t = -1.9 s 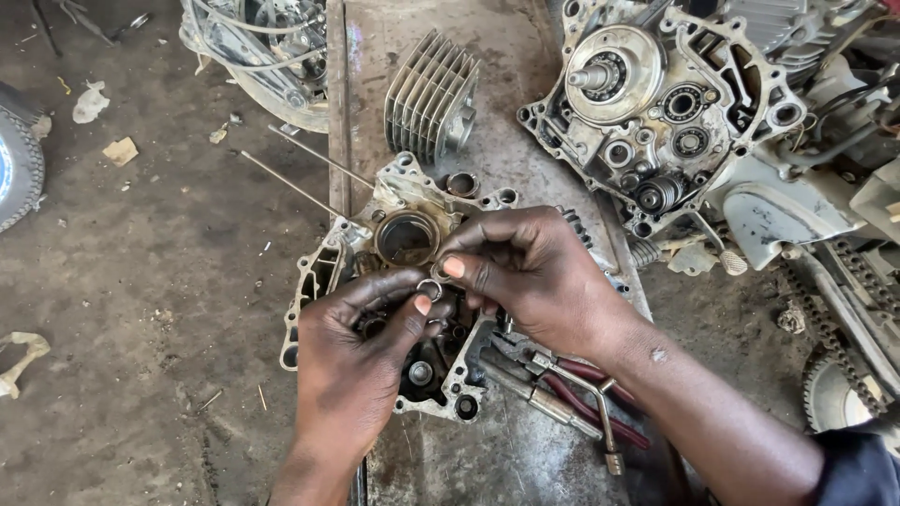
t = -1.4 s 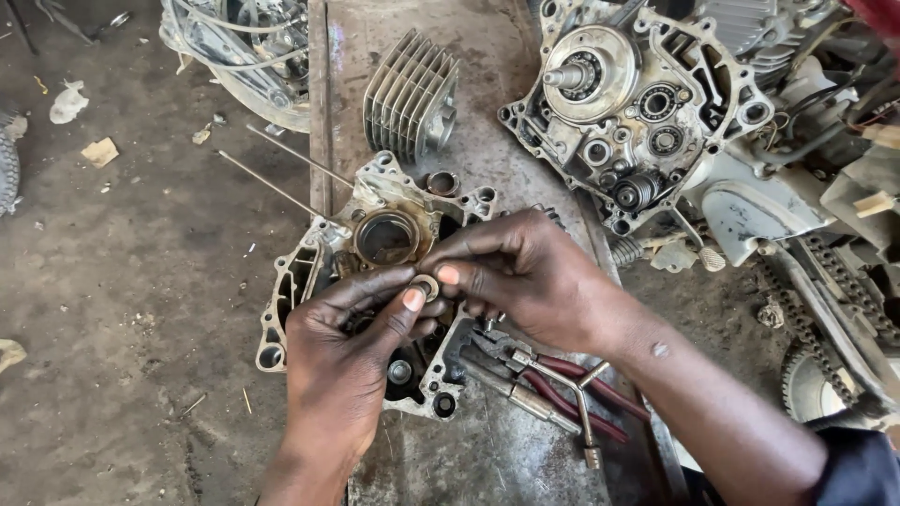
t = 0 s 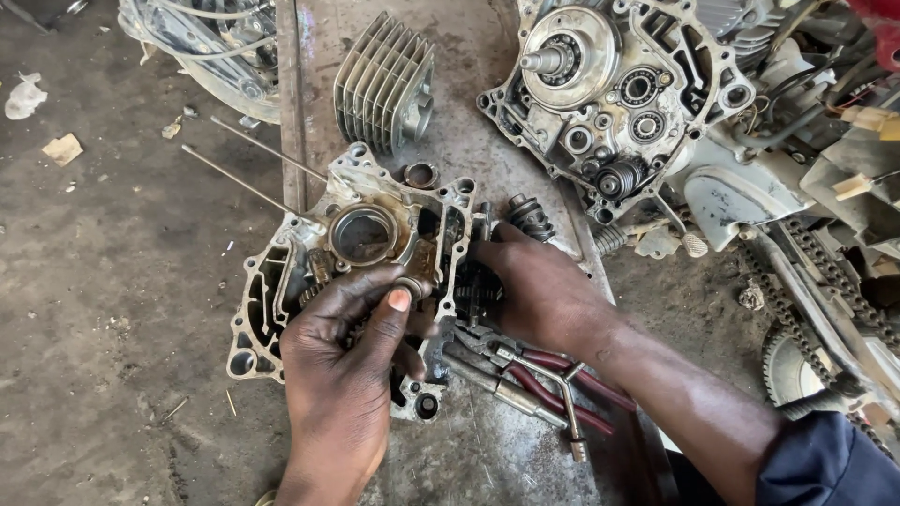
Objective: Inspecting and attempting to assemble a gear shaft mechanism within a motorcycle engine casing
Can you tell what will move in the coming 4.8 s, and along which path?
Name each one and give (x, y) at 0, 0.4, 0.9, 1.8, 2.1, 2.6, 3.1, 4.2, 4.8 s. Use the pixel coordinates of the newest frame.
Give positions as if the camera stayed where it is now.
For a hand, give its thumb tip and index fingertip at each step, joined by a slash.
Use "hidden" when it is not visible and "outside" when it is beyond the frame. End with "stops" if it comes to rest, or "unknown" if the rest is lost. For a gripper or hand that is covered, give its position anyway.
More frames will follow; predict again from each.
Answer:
slim splined gear shaft: (478, 281) (492, 250) (470, 226) (450, 228) (445, 233) (446, 233) (446, 233) (445, 233) (451, 229)
small steel gear: hidden hidden hidden hidden hidden hidden hidden (374, 330) (392, 312)
thin metal ring: (408, 290) (381, 285) (416, 292) (403, 285) (404, 287) (414, 283) hidden hidden hidden
left hand: (406, 295)/(404, 273) (380, 292)/(375, 278) (417, 299)/(412, 284) (398, 297)/(398, 266) (391, 295)/(390, 280) (417, 300)/(398, 265) (417, 291)/(391, 263) (419, 289)/(404, 257) (395, 298)/(387, 257)
right hand: (525, 314)/(474, 277) (503, 291)/(479, 218) (461, 285)/(464, 198) (437, 283)/(442, 199) (443, 285)/(438, 203) (444, 283)/(441, 203) (434, 266)/(445, 197) (435, 271)/(441, 202) (427, 281)/(453, 192)

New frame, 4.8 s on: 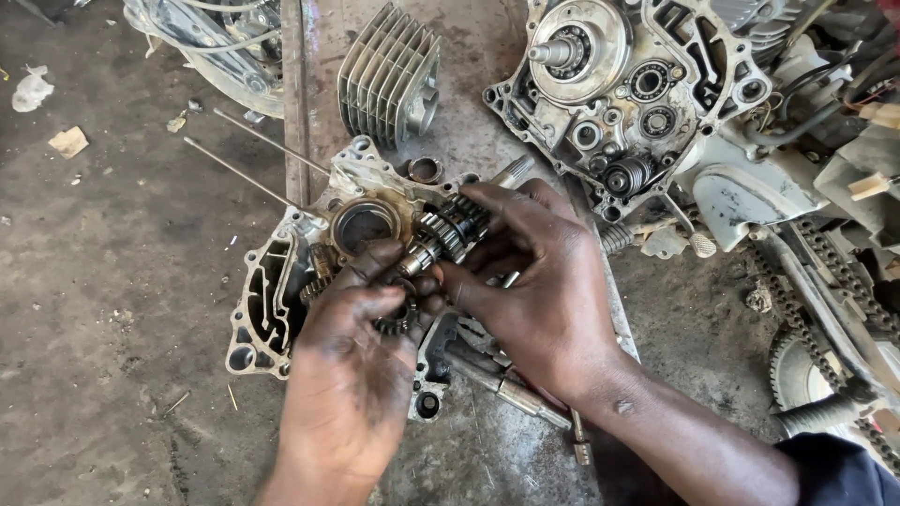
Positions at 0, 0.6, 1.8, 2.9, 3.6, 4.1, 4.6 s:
slim splined gear shaft: (457, 225) (466, 219) (464, 225) (449, 239) (461, 264) (462, 287) (457, 285)
small steel gear: (395, 309) (386, 284) (418, 262) (389, 249) (407, 263) (416, 283) (409, 279)
left hand: (399, 296)/(392, 254) (393, 292)/(407, 260) (404, 269)/(399, 271) (393, 266)/(417, 285) (420, 284)/(436, 247) (404, 300)/(431, 225) (394, 299)/(433, 227)
right hand: (432, 278)/(460, 187) (449, 269)/(464, 185) (444, 274)/(462, 190) (443, 283)/(455, 207) (442, 307)/(448, 241) (452, 332)/(459, 255) (440, 331)/(448, 250)

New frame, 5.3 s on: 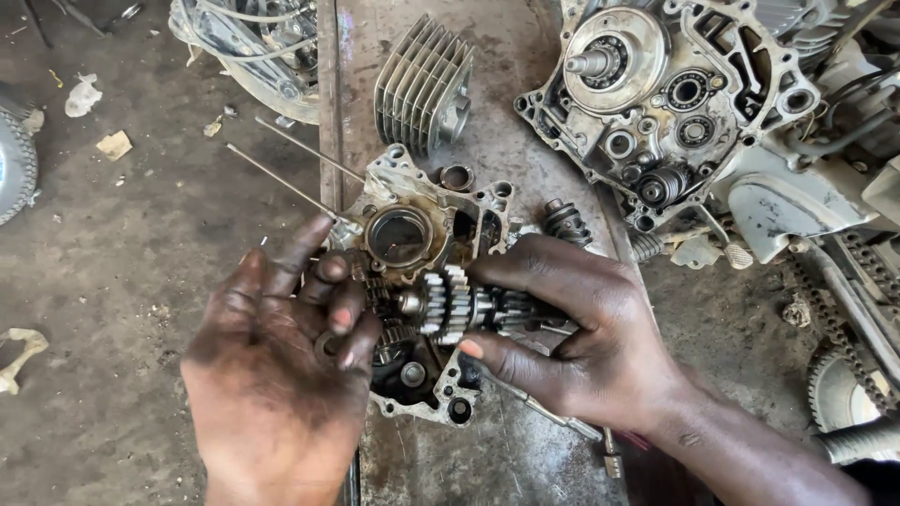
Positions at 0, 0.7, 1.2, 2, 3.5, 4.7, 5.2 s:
slim splined gear shaft: (481, 306) (447, 336) (449, 340) (464, 343) (455, 306) (459, 302) (463, 307)
small steel gear: (433, 304) (402, 335) (400, 338) (411, 336) (399, 295) (398, 285) (406, 288)
left hand: (254, 267)/(316, 233) (229, 249)/(376, 205) (284, 250)/(424, 228) (351, 317)/(408, 175) (381, 287)/(442, 231) (369, 274)/(412, 263) (384, 274)/(462, 238)
right hand: (460, 350)/(470, 274) (435, 370)/(430, 306) (430, 371)/(430, 310) (439, 377)/(432, 313) (439, 339)/(455, 276) (442, 350)/(461, 269) (445, 364)/(460, 274)

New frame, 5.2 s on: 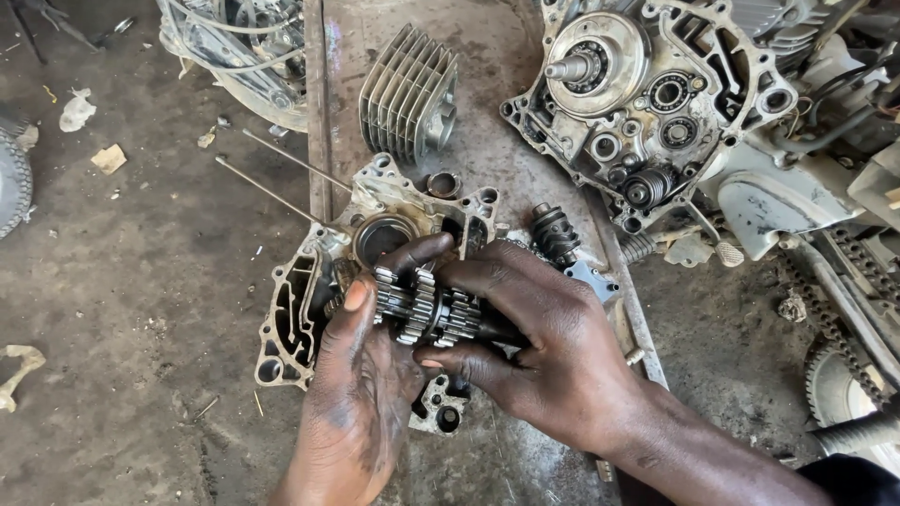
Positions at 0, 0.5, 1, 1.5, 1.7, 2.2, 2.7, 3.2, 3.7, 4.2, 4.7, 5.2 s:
slim splined gear shaft: (442, 312) (444, 306) (338, 275) (403, 294) (414, 295) (412, 296) (416, 288) (450, 252) (481, 218) (497, 207) (513, 192) (493, 211)
shaft with large gears: hidden hidden (381, 354) (381, 354) (381, 354) (381, 354) (381, 354) (381, 354) (363, 323) (367, 329) (365, 319) (318, 268)
small steel gear: (384, 295) (384, 292) (270, 273) (407, 302) (424, 307) (421, 316) (425, 299) (463, 262) (508, 216) (521, 204) (539, 186) (516, 208)
flat metal washer: hidden hidden hidden (410, 308) (429, 314) (425, 324) (429, 306) (466, 262) (512, 216) (525, 204) (543, 185) (520, 208)
left hand: (360, 282)/(442, 243) (361, 281)/(441, 246) (254, 264)/(323, 222) (451, 324)/(416, 239) (448, 330)/(415, 236) (456, 335)/(400, 224) (443, 327)/(383, 236) (352, 307)/(347, 229) (399, 358)/(333, 270) (376, 390)/(356, 284) (401, 373)/(358, 279) (351, 306)/(302, 229)
right hand: (425, 370)/(438, 280) (427, 353)/(442, 272) (495, 261)/(488, 202) (466, 281)/(418, 263) (439, 328)/(412, 263) (440, 312)/(414, 266) (448, 291)/(424, 255) (496, 259)/(471, 239) (529, 222)/(539, 222) (545, 211)/(553, 223) (564, 198)/(576, 217) (544, 221)/(542, 221)

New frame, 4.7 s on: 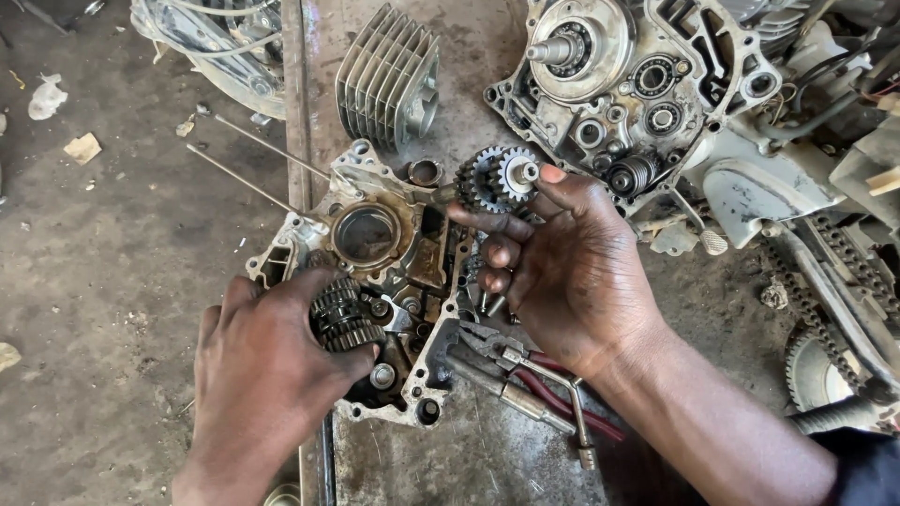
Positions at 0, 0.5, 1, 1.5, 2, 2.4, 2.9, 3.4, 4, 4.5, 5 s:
slim splined gear shaft: (489, 180) (468, 200) (448, 210) (496, 185) (482, 205) (470, 210) (465, 191) (443, 240) (443, 244) (431, 249) (448, 277)
shaft with large gears: (342, 312) (283, 260) (403, 257) (494, 260) (474, 294) (463, 297) (425, 292) (359, 273) (362, 277) (362, 279) (386, 303)
small steel gear: (516, 174) (492, 197) (463, 207) (523, 191) (509, 218) (491, 229) (493, 218) (443, 246) (439, 246) (427, 244) (432, 253)
flat metal washer: (520, 173) (496, 197) (467, 207) (528, 192) (515, 221) (497, 232) (499, 222) (445, 246) (439, 246) (425, 244) (430, 250)
left hand: (379, 366)/(336, 271) (320, 299)/(269, 219) (464, 295)/(372, 219) (533, 346)/(507, 269) (432, 280)/(438, 238) (433, 241)/(436, 180) (383, 274)/(383, 222) (322, 268)/(329, 239) (319, 265)/(325, 234) (320, 255)/(336, 243) (329, 211)/(333, 235)
right hand: (540, 186)/(554, 206) (519, 210)/(520, 211) (481, 215)/(473, 215) (547, 195)/(472, 192) (541, 213)/(470, 202) (508, 212)/(472, 181) (476, 212)/(460, 188) (462, 228)/(456, 214) (457, 229)/(455, 230) (441, 227)/(441, 251) (447, 222)/(472, 272)

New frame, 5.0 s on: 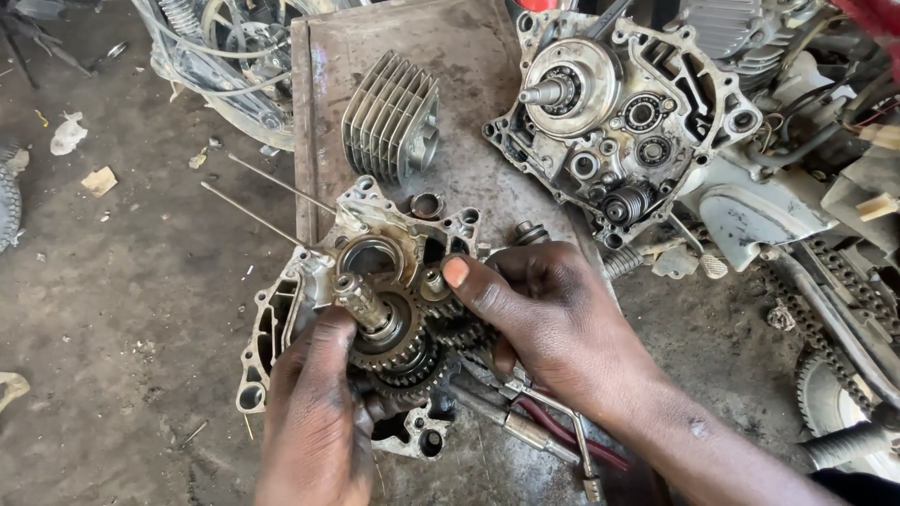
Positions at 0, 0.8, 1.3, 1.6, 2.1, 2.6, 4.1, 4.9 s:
slim splined gear shaft: (453, 312) (471, 328) (465, 327) (466, 329) (466, 331) (461, 331) (454, 315) (479, 315)
shaft with large gears: (394, 342) (412, 356) (411, 358) (418, 359) (414, 361) (411, 364) (413, 357) (435, 367)
small steel gear: (437, 290) (447, 302) (445, 302) (442, 300) (443, 302) (440, 306) (440, 297) (472, 296)
flat metal washer: (435, 287) (439, 288) (436, 289) (434, 285) (434, 286) (434, 291) (438, 285) (470, 286)
left hand: (340, 253)/(343, 276) (373, 292)/(382, 301) (370, 297)/(386, 301) (373, 301)/(393, 300) (373, 298)/(399, 294) (378, 302)/(411, 295) (394, 303)/(449, 294) (397, 292)/(466, 285)
right hand: (451, 260)/(475, 306) (450, 255)/(470, 295) (451, 269)/(468, 297) (447, 274)/(465, 302) (449, 281)/(464, 303) (446, 289)/(460, 307) (414, 318)/(426, 312) (437, 318)/(447, 302)

